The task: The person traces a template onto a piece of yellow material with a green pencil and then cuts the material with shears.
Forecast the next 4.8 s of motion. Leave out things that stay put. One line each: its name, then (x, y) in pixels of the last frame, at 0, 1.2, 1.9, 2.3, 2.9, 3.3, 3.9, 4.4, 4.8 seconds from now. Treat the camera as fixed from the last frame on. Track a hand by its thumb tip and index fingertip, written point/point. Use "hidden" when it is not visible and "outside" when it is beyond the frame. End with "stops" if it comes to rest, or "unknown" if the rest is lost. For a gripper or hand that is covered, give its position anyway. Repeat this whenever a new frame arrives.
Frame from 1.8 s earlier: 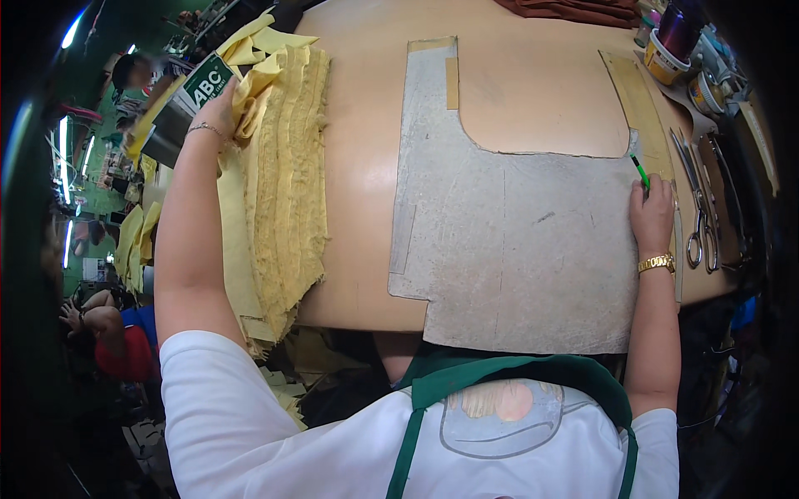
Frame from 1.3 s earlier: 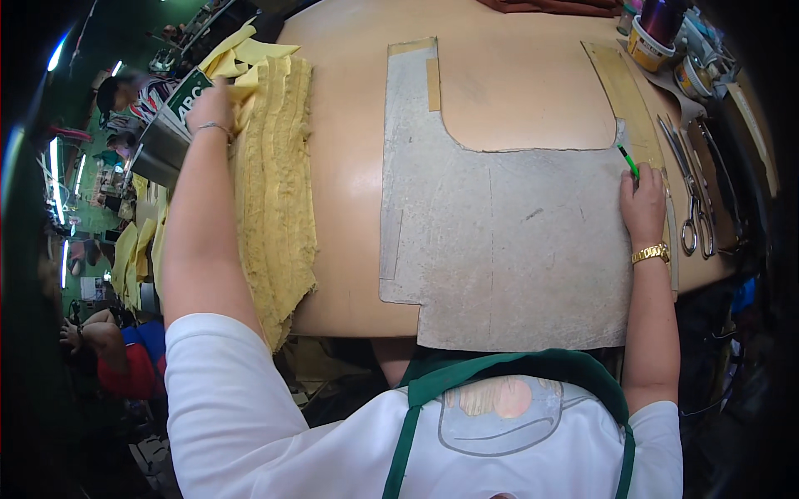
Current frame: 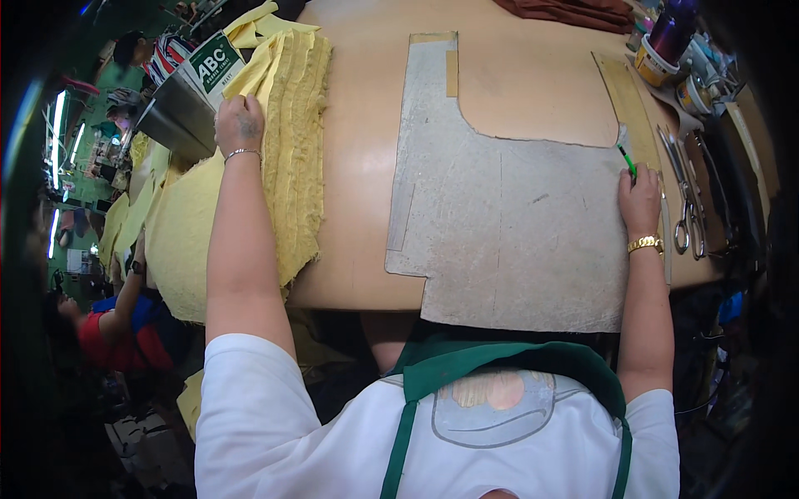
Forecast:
green pencil: (628, 161) (627, 164) (628, 162) (629, 162) (630, 163) (629, 162) (630, 162) (628, 161) (551, 151)
left hand: (253, 94)/(246, 104) (226, 105)/(230, 111) (258, 123)/(245, 133) (250, 134)/(245, 139) (239, 140)/(241, 142) (245, 144)/(246, 139) (234, 143)/(233, 143) (216, 140)/(221, 143) (221, 143)/(223, 141)

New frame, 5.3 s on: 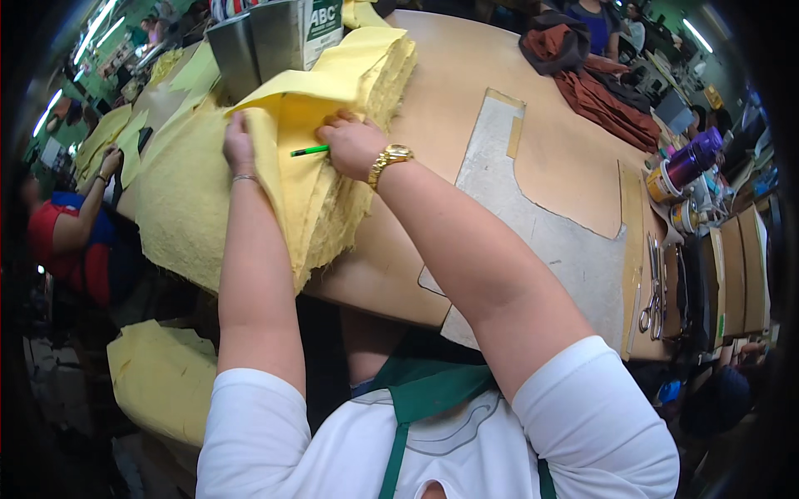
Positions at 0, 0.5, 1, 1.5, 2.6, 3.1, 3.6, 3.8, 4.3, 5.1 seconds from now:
green pencil: (311, 151) (314, 147) (575, 197) (646, 293) (594, 327) (714, 275) (694, 255) (686, 247) (574, 327) (595, 199)
yellow U-shaped fabric piece: (200, 181) (52, 291) (440, 99) (555, 251) (602, 267) (650, 266) (734, 112) (650, 163) (547, 242) (542, 263)
left hand: (231, 115)/(244, 110) (61, 287)/(67, 273) (498, 10)/(506, 18) (512, 298)/(523, 247) (521, 262)/(542, 253) (540, 170)/(534, 144) unknown
right hand: (332, 146)/(326, 144) (338, 144)/(330, 140) (551, 213)/(544, 203) (630, 287)/(629, 298) (597, 340)/(616, 314) (702, 284)/(709, 277) unknown

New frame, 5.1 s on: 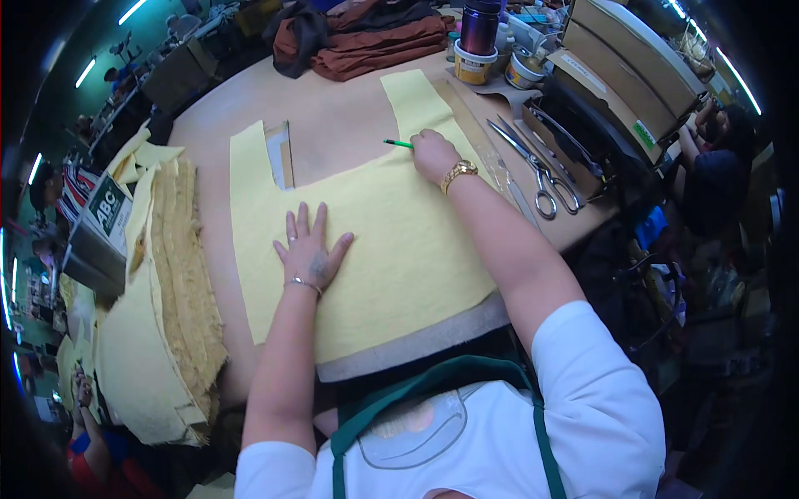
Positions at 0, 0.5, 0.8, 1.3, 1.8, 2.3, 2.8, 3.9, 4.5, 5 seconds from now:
green pencil: (399, 143) (385, 114) (509, 148) (509, 182) (505, 185) (504, 186) (509, 179) (693, 152) (661, 227) (650, 246)
grey U-shaped cardboard template: (418, 341) (418, 341) (418, 341) (418, 341) (418, 341) (418, 341) (413, 344) (566, 187) (596, 176) (595, 163)
yellow U-shaped fabric piece: (381, 249) (372, 260) (375, 249) (375, 249) (375, 249) (375, 249) (375, 249) (369, 232) (365, 255) (381, 271)
right hand: (419, 151)/(416, 150) (405, 117)/(401, 116) (501, 162)/(507, 158) (508, 193)/(522, 189) (507, 193)/(520, 189) (508, 193)/(520, 189) (502, 191)/(516, 183) (666, 133)/(663, 127) (640, 195)/(639, 195) (632, 215)/(631, 219)

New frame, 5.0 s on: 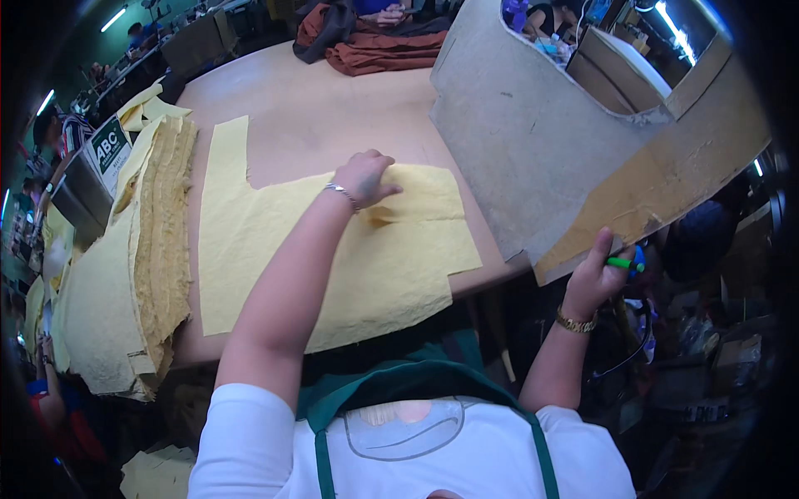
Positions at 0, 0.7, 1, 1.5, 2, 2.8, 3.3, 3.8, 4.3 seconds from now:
green pencil: (623, 263) (627, 282) (627, 283) (639, 284) (708, 349) (726, 381) (722, 377) (723, 370) (523, 212)
grey U-shaped cardboard template: (568, 156) (570, 167) (576, 170) (581, 150) (592, 188) (656, 197) (638, 176) (588, 177) (350, 260)
yellow U-shaped fabric piece: (356, 256) (369, 244) (364, 248) (350, 241) (333, 233) (335, 239) (323, 167) stops
left hand: (400, 185)/(390, 165) (388, 87)/(385, 96) (372, 115)/(345, 88) unknown
right hand: (607, 230)/(607, 236) (612, 250)/(626, 238) (611, 251)/(629, 239) (618, 245)/(626, 238) (696, 316)/(710, 300) (724, 351)/(738, 335) (724, 353)/(730, 345) (715, 349)/(717, 330) (496, 213)/(497, 203)

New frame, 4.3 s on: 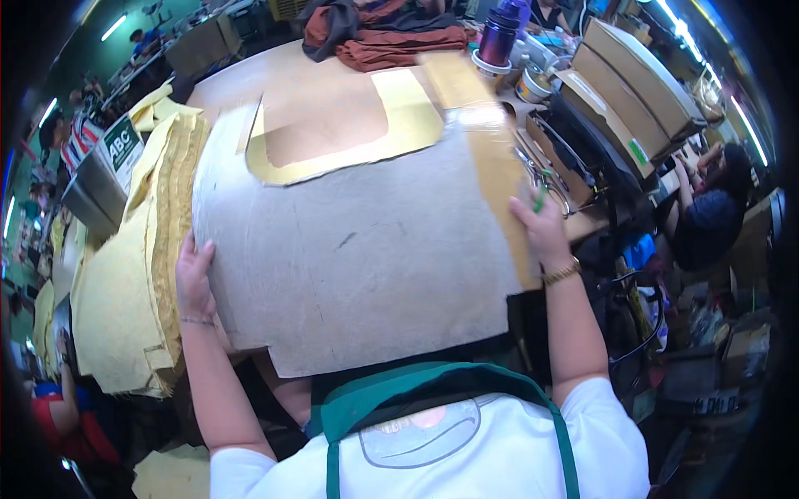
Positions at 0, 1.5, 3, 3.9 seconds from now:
green pencil: (539, 200) (456, 169) (469, 152) (474, 142)
grey U-shaped cardboard template: (372, 249) (356, 233) (346, 227) (359, 220)
left hand: (210, 242)/(207, 222) (241, 225)/(226, 209) (232, 232)/(220, 239) (245, 238)/(229, 233)
right hand: (514, 200)/(514, 191) (452, 180)/(465, 159) (457, 178)/(475, 171) (462, 170)/(475, 159)

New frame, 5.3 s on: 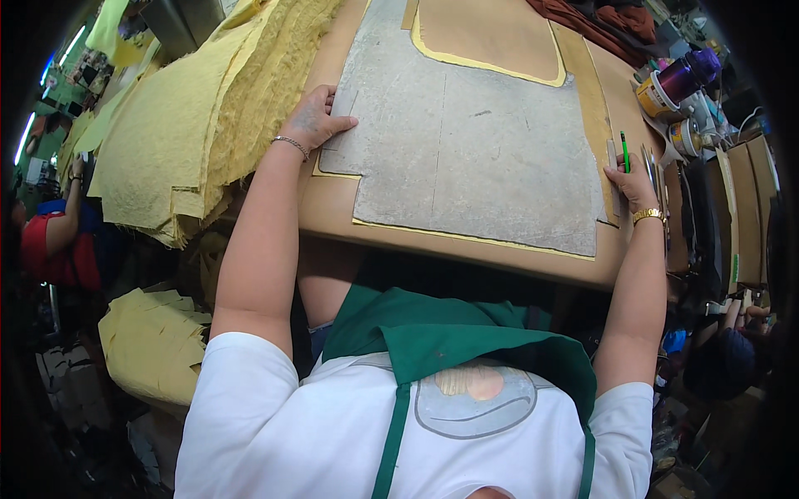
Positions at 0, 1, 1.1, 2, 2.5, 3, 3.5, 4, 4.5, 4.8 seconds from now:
green pencil: (625, 153) (618, 155) (623, 161) (620, 158) (617, 163) (547, 108) (384, 110) stops
left hand: (357, 122)/(344, 96) (353, 123)/(348, 88) (359, 123)/(350, 87) (351, 135)/(342, 109) (344, 127)/(338, 105) (365, 64)/(360, 50) outside outside outside outside
right hand: (605, 168)/(615, 164) (597, 172)/(612, 165) (600, 174)/(614, 167) (600, 169)/(614, 166) (599, 175)/(612, 178) (540, 127)/(554, 120) (409, 114)/(411, 108) stops

